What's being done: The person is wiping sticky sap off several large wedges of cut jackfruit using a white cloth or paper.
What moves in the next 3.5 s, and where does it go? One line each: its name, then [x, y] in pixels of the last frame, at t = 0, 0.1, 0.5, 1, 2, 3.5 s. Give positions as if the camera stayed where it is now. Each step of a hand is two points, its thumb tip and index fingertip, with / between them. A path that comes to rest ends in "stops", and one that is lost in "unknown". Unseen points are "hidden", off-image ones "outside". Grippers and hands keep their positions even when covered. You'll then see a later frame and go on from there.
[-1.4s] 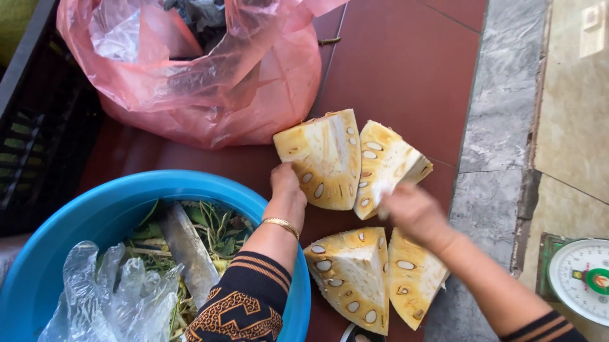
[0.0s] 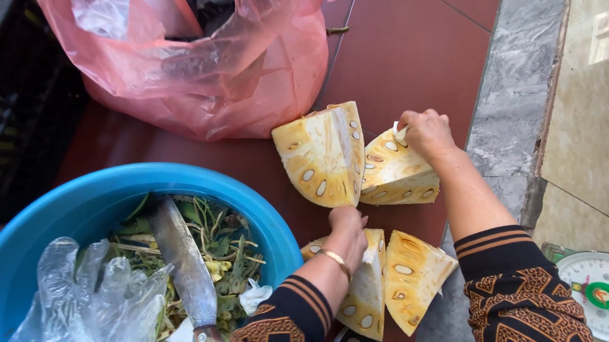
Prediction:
crumpled white tissue: [401, 133] [403, 124] [377, 138] [361, 206] [457, 176] [432, 199]
cut jackfruit wedge: [397, 173] [398, 171] [389, 177] [399, 159] [395, 170] [390, 168]
left hand: [357, 220]/[343, 212] [365, 223]/[347, 213] [381, 227]/[352, 209] [393, 232]/[362, 198] [364, 203]/[354, 197] [363, 207]/[353, 202]
right hand: [415, 125]/[402, 130] [414, 117]/[403, 119] [393, 133]/[381, 141] [379, 213]/[372, 217] [451, 181]/[453, 179] [442, 203]/[449, 192]

